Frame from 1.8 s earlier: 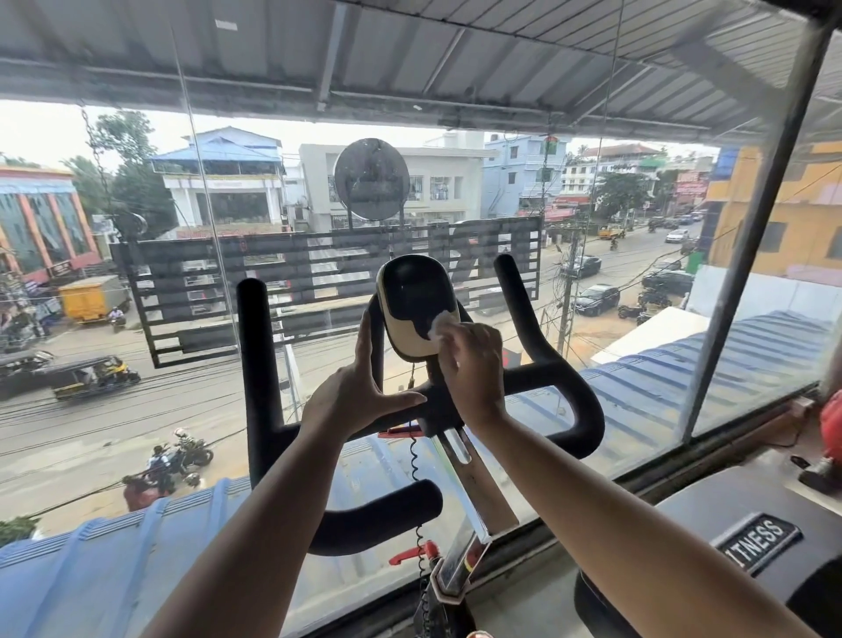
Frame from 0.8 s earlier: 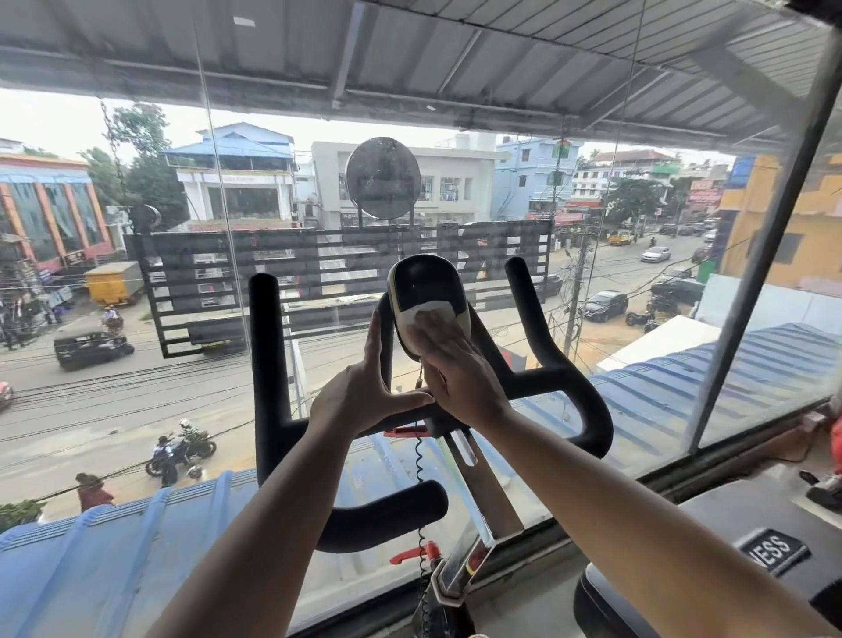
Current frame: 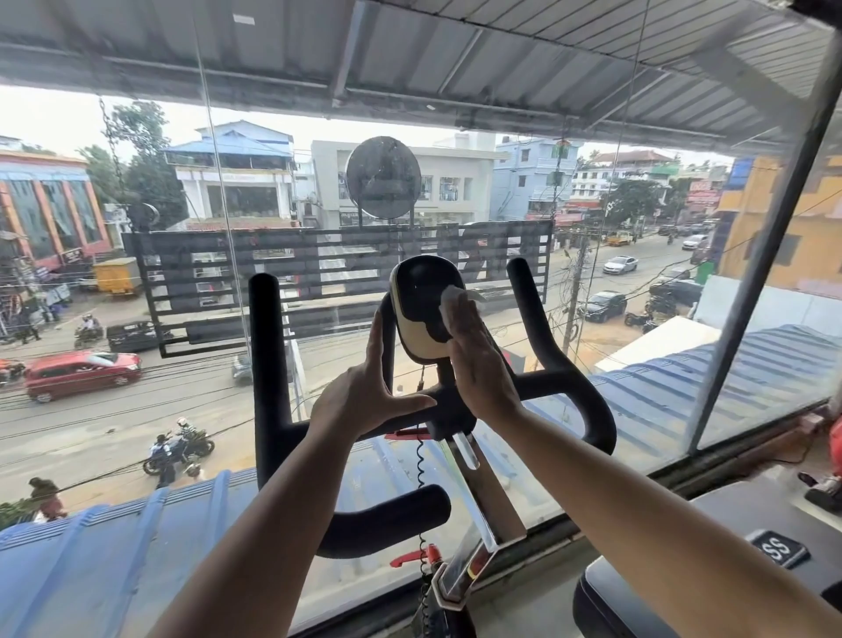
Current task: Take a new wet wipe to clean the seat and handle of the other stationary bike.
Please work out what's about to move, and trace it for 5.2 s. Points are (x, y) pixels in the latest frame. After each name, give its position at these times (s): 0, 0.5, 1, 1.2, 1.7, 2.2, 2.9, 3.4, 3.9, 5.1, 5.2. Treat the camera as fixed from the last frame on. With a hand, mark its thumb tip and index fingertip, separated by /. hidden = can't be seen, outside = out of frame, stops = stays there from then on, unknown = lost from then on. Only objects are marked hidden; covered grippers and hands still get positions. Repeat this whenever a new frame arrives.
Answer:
white wet wipe: (454, 299) (449, 249) (430, 244) (413, 273) (439, 292) (438, 282) (401, 257) (458, 265) (458, 363) (482, 358) (480, 358)
right hand: (452, 334)/(452, 296) (442, 268)/(441, 244) (420, 268)/(415, 241) (414, 314)/(399, 281) (435, 324)/(431, 286) (448, 315)/(439, 277) (392, 300)/(386, 285) (459, 265)/(452, 261) (468, 342)/(467, 347) (501, 363)/(483, 369) (503, 354)/(492, 365)

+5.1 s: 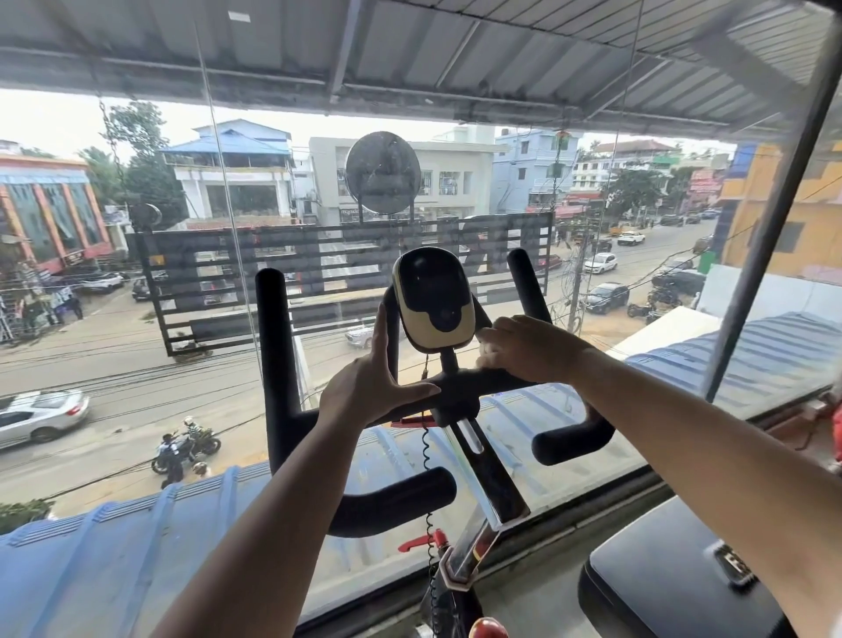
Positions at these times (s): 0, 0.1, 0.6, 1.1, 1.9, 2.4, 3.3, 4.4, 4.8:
white wet wipe: (484, 347) (482, 348) (482, 352) (477, 351) (481, 361) (462, 354) (405, 380) (401, 373) (400, 365)
left hand: (434, 389)/(380, 299) (434, 391)/(380, 300) (434, 391)/(380, 299) (434, 389)/(379, 301) (434, 389)/(379, 303) (432, 396)/(381, 303) (422, 416)/(379, 322) stops
right hand: (503, 351)/(486, 358) (505, 344)/(494, 355) (504, 359)/(492, 356) (503, 354)/(477, 349) (486, 359)/(487, 375) (463, 358)/(463, 381) (405, 382)/(404, 383) (406, 370)/(405, 363) (411, 366)/(413, 356)

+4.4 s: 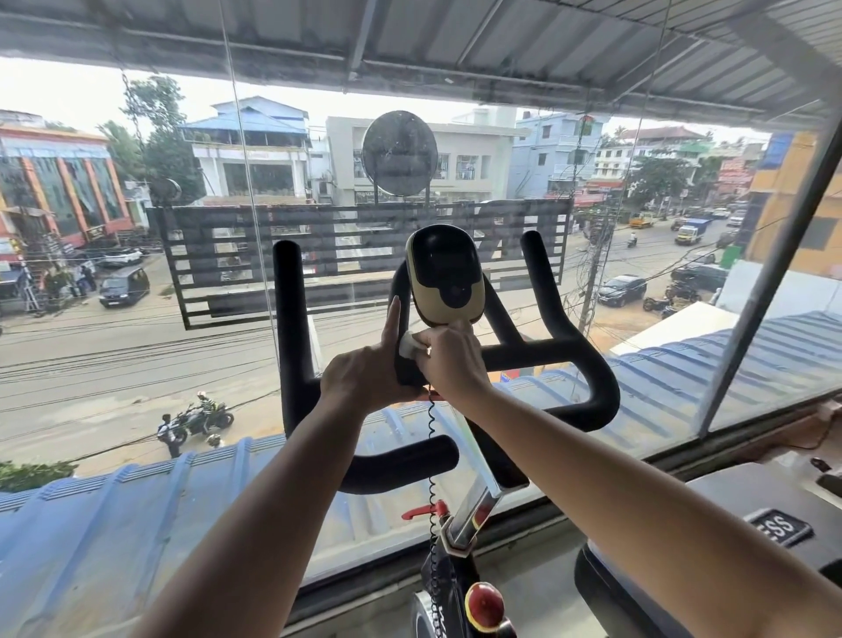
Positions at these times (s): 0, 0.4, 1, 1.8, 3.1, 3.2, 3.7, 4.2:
white wet wipe: (410, 346) (410, 339) (407, 310) (410, 325) (442, 346) (445, 347) (455, 341) (429, 390)
left hand: (435, 390)/(391, 295) (430, 390)/(393, 296) (430, 390)/(391, 295) (429, 387)/(389, 293) (428, 389)/(386, 295) (428, 389)/(388, 297) (426, 387)/(387, 295) (417, 395)/(392, 296)
right hand: (415, 343)/(415, 337) (420, 340)/(423, 330) (411, 313)/(421, 309) (413, 339)/(421, 336) (469, 359)/(444, 345) (478, 361)/(452, 339) (466, 370)/(451, 345) (451, 404)/(438, 395)

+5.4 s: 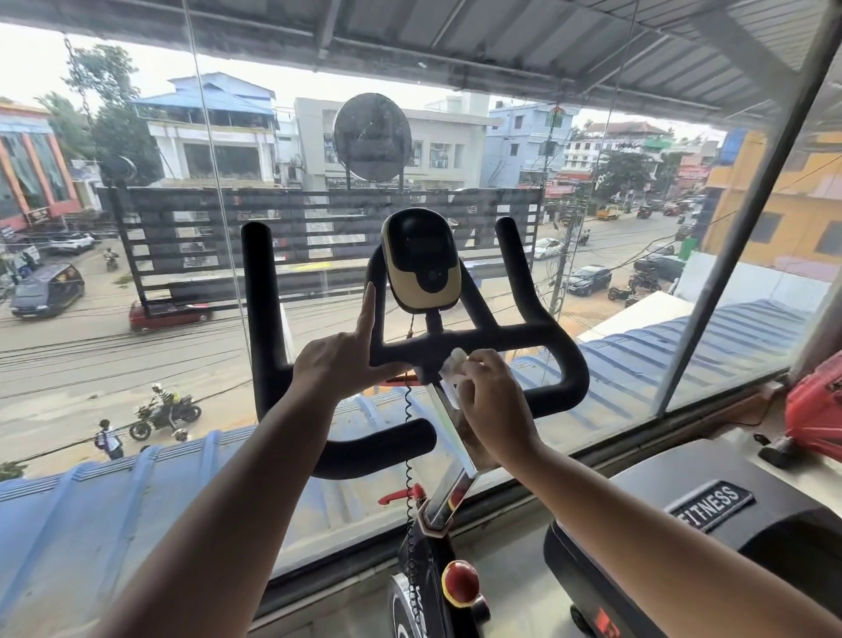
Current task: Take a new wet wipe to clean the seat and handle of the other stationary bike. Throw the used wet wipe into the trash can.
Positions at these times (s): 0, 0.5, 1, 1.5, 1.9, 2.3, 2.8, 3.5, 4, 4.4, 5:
white wet wipe: (454, 370) (464, 372) (467, 375) (471, 363) (456, 369) (451, 374) (516, 405) outside hidden hidden hidden
left hand: (406, 364)/(366, 282) (406, 364)/(368, 281) (406, 364)/(367, 281) (405, 364)/(367, 282) (404, 363)/(364, 283) (409, 363)/(364, 281) (439, 386)/(461, 337) (690, 561)/(741, 491) unknown
right hand: (467, 374)/(465, 371) (459, 365)/(472, 363) (468, 363)/(470, 358) (470, 369)/(486, 363) (457, 367)/(462, 358) (469, 372)/(455, 364) (544, 423)/(534, 418) outside unknown

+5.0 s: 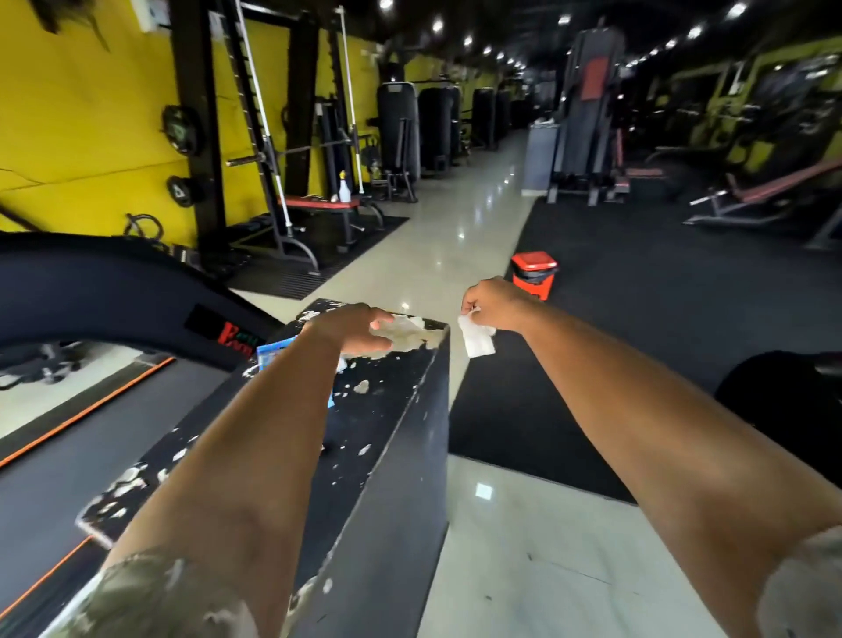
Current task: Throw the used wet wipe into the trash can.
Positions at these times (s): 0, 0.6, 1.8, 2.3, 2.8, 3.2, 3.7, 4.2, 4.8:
white wet wipe: (476, 335) (546, 288) (602, 215) (601, 202) (600, 186) (601, 178) (605, 173) (587, 177) (567, 180)
left hand: (392, 344)/(394, 317) (481, 286)/(480, 274) (561, 217)/(560, 213) (568, 207)/(566, 204) (572, 187)/(570, 184) (578, 180)/(576, 177) (583, 176)/(579, 174) (568, 179)/(564, 178) (552, 182)/(548, 180)
right hand: (485, 312)/(467, 315) (548, 271)/(536, 274) (608, 205)/(597, 207) (606, 196)/(596, 198) (604, 179)/(596, 181) (605, 173)/(597, 175) (606, 167)/(600, 170) (587, 172)/(581, 174) (566, 176)/(562, 178)

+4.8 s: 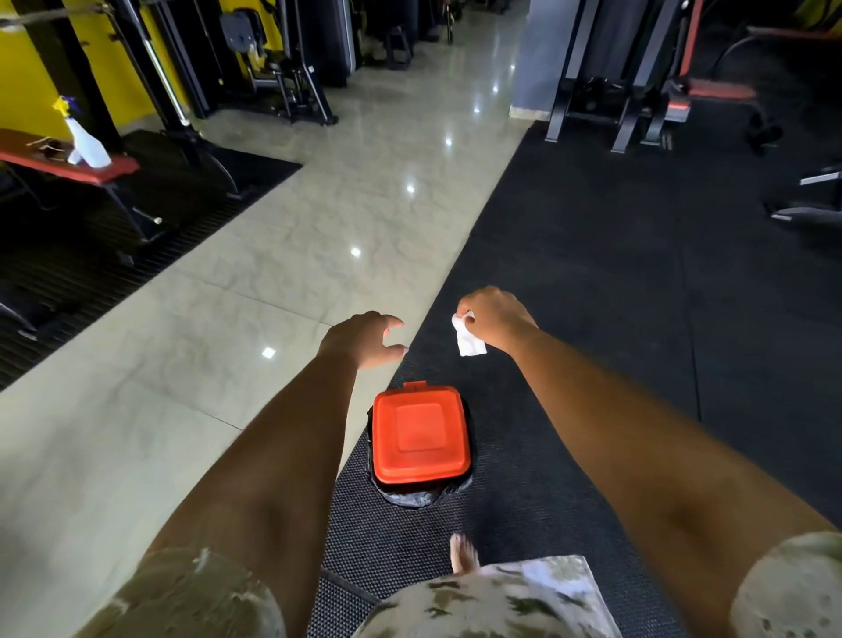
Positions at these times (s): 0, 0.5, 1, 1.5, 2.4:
white wet wipe: (468, 337) (445, 326) (447, 330) (435, 319) (420, 378)
left hand: (404, 344)/(400, 316) (389, 336)/(384, 309) (388, 346)/(383, 319) (378, 334)/(374, 309) (380, 349)/(377, 330)
right hand: (472, 314)/(457, 314) (449, 303)/(435, 302) (450, 307)/(435, 306) (437, 296)/(424, 296) (439, 347)/(429, 349)

